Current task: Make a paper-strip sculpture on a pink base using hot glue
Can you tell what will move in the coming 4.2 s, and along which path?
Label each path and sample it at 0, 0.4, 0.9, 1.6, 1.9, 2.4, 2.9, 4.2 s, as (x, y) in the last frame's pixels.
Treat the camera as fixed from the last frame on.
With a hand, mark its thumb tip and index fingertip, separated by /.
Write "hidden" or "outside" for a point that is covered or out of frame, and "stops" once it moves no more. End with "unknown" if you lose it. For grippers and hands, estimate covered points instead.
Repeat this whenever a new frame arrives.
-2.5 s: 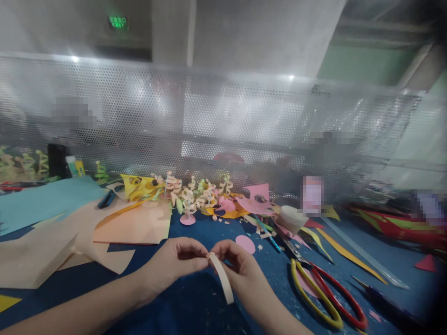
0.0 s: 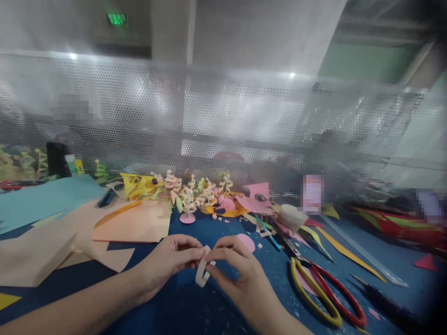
pale peach paper strip: (202, 266) (200, 275) (218, 279) (209, 248) (209, 241) (209, 261) (202, 267) (208, 242)
left hand: (208, 251)/(206, 254) (210, 255)/(207, 256) (211, 262)/(209, 258) (211, 268)/(214, 278) (206, 270)/(211, 281) (209, 260)/(207, 260) (208, 253)/(205, 255) (210, 265)/(207, 264)
right hand: (212, 265)/(204, 263) (213, 260)/(211, 265) (210, 256)/(212, 257) (208, 256)/(213, 260) (212, 262)/(207, 262) (210, 254)/(210, 262) (212, 259)/(208, 246) (208, 258)/(211, 262)

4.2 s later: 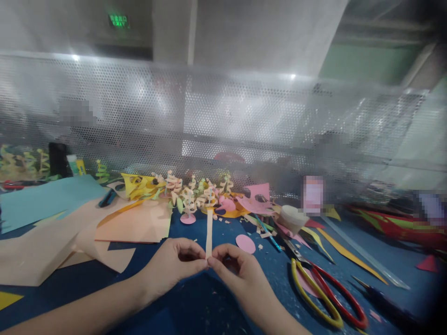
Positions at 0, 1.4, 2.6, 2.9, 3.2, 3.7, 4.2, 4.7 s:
pale peach paper strip: (209, 242) (208, 261) (199, 275) (197, 272) (207, 260) (209, 250) (207, 246) (211, 250)
left hand: (211, 265)/(207, 265) (208, 263)/(209, 269) (210, 259)/(208, 262) (207, 253)/(205, 255) (211, 258)/(209, 260) (210, 258)/(209, 258) (211, 260)/(206, 263) (211, 269)/(212, 277)
right hand: (209, 258)/(211, 263) (215, 260)/(212, 264) (210, 258)/(213, 256) (214, 268)/(203, 259) (212, 265)/(207, 266) (208, 258)/(211, 251) (208, 257)/(211, 264) (210, 257)/(211, 264)

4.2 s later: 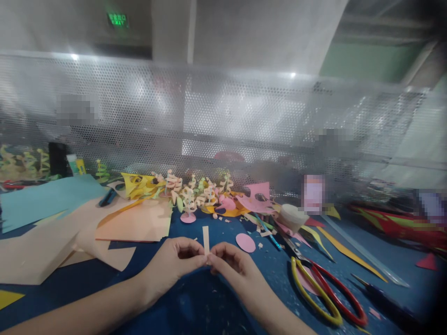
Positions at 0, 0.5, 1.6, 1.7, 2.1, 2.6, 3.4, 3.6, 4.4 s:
pale peach paper strip: (207, 245) (211, 249) (207, 261) (208, 261) (207, 271) (204, 264) (207, 258) stops
left hand: (211, 259)/(206, 261) (211, 267)/(212, 275) (203, 264)/(208, 270) (204, 261)/(208, 269) (210, 259)/(208, 263) (207, 252)/(206, 257) (202, 261)/(209, 263) (202, 264)/(213, 265) (205, 259)/(211, 258)
right hand: (208, 256)/(211, 263) (210, 255)/(211, 262) (212, 261)/(209, 263) (211, 259)/(211, 263) (210, 255)/(212, 263) (212, 265)/(207, 262) (208, 258)/(210, 261) (210, 258)/(210, 259) (214, 257)/(214, 253)

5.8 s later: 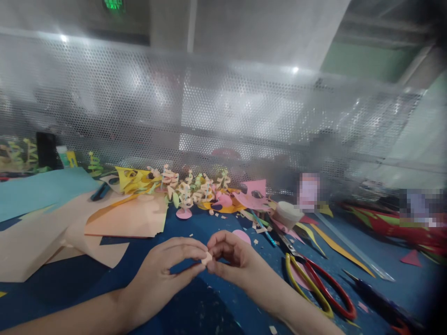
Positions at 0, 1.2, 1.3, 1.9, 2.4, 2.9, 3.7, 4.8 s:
pale peach paper strip: (207, 259) (205, 258) (204, 258) (203, 256) (200, 254) (200, 256) (206, 264) (200, 250)
left hand: (200, 264)/(209, 260) (199, 262)/(206, 260) (199, 263)/(206, 261) (200, 260)/(205, 256) (203, 256)/(201, 252) (203, 257)/(200, 254) (207, 277)/(206, 254) (201, 255)/(203, 245)
right hand: (206, 267)/(210, 252) (205, 259)/(207, 250) (204, 259)/(207, 251) (204, 254)/(206, 263) (209, 260)/(202, 255) (210, 260)/(207, 265) (218, 266)/(213, 272) (217, 257)/(213, 259)

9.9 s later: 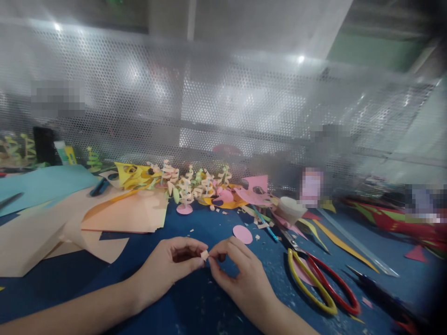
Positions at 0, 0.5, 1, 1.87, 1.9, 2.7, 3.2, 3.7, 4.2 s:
left hand: (206, 261)/(208, 252) (208, 269)/(210, 260) (208, 268)/(208, 261) (205, 260)/(204, 254) (205, 260)/(205, 254) (205, 263)/(209, 258) (204, 257)/(206, 256) (198, 264)/(203, 266) (205, 258)/(203, 254)

